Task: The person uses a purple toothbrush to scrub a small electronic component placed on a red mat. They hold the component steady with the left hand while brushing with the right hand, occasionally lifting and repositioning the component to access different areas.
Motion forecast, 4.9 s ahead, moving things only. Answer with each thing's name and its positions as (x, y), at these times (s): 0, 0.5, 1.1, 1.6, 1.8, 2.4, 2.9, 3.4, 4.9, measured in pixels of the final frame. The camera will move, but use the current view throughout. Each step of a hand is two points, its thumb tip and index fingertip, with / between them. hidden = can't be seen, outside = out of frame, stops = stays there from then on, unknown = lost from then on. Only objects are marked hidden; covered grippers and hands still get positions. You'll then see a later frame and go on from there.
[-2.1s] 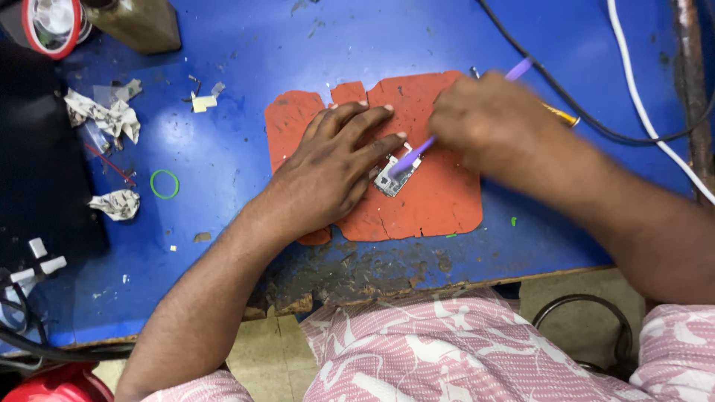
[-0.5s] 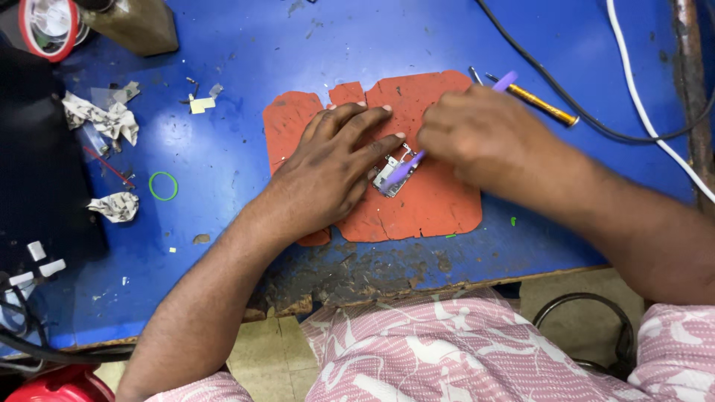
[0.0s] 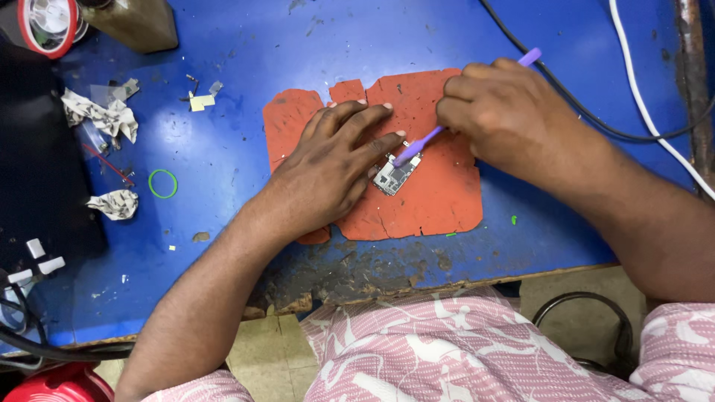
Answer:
purple toothbrush: (429, 137) (412, 163) (413, 162) (420, 148) (421, 148) (424, 126) (426, 137) (426, 143) (422, 158)
right hand: (453, 128)/(446, 124) (450, 146)/(439, 144) (456, 144)/(440, 139) (452, 150)/(444, 140) (454, 151)/(445, 137) (461, 111)/(452, 101) (446, 128)/(449, 111) (436, 133)/(442, 121) (464, 134)/(457, 134)

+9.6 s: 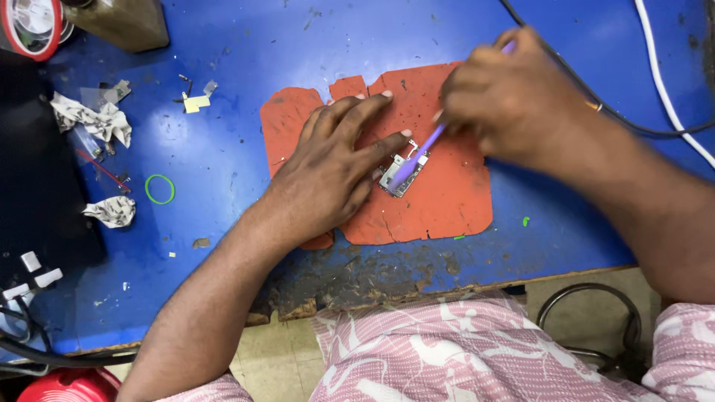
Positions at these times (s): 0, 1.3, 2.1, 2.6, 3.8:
purple toothbrush: (427, 145) (432, 130) (424, 149) stops
right hand: (474, 132)/(452, 126) (455, 116)/(454, 113) (469, 131)/(458, 128) (474, 133)/(457, 127) (480, 135)/(464, 125)

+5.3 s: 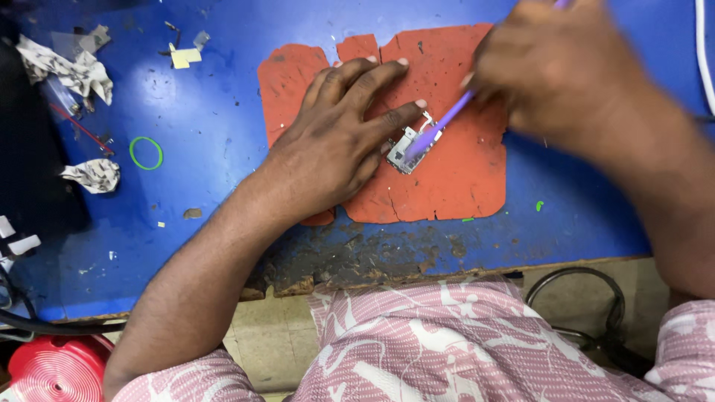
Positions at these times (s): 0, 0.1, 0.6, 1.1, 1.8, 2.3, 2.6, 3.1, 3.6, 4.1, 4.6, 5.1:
purple toothbrush: (448, 117) (438, 133) (448, 118) (455, 97) (449, 103) (445, 112) (445, 111) (429, 128) (454, 100) (439, 126) (450, 107) (449, 106)
right hand: (508, 92)/(490, 89) (511, 98)/(487, 95) (515, 92)/(499, 89) (488, 82)/(478, 79) (501, 87)/(477, 83) (506, 101)/(478, 92) (502, 99)/(480, 89) (489, 100)/(476, 93) (486, 80)/(479, 74) (503, 104)/(490, 96) (505, 86)/(482, 83) (505, 95)/(479, 82)

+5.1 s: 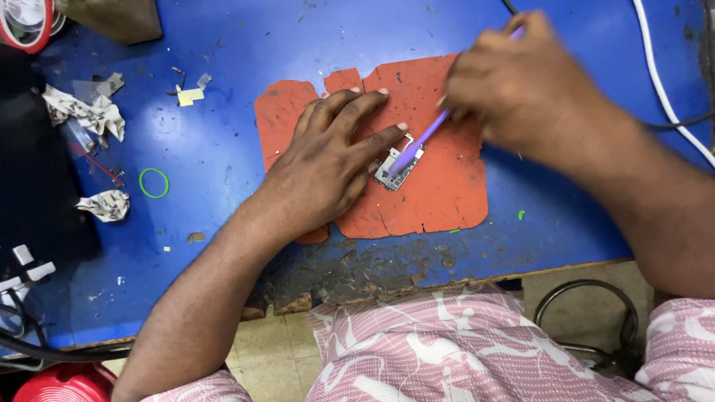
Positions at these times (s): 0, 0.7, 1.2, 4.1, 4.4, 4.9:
purple toothbrush: (430, 131) (436, 125) (416, 154) hidden hidden hidden
right hand: (480, 119)/(455, 109) (465, 109)/(457, 109) (466, 127)/(455, 123) (408, 128)/(403, 120) stops

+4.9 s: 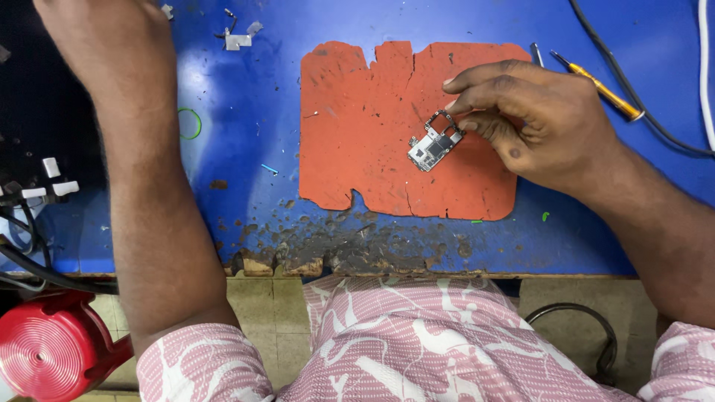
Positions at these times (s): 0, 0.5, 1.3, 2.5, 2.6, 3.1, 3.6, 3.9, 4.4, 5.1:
purple toothbrush: hidden hidden (465, 105) (472, 144) (485, 132) (469, 147) (517, 111) (479, 143) (502, 126) (474, 140)
small silver circuit board: (435, 144) (447, 155) stops
right hand: (466, 117)/(465, 105) (472, 114)/(467, 102) (485, 130)/(465, 128) (526, 132)/(507, 135) (519, 121)/(508, 122) (520, 135)/(503, 131) (542, 104)/(549, 83) (528, 131)/(527, 128) (524, 114)/(520, 116) (523, 136)/(518, 129)

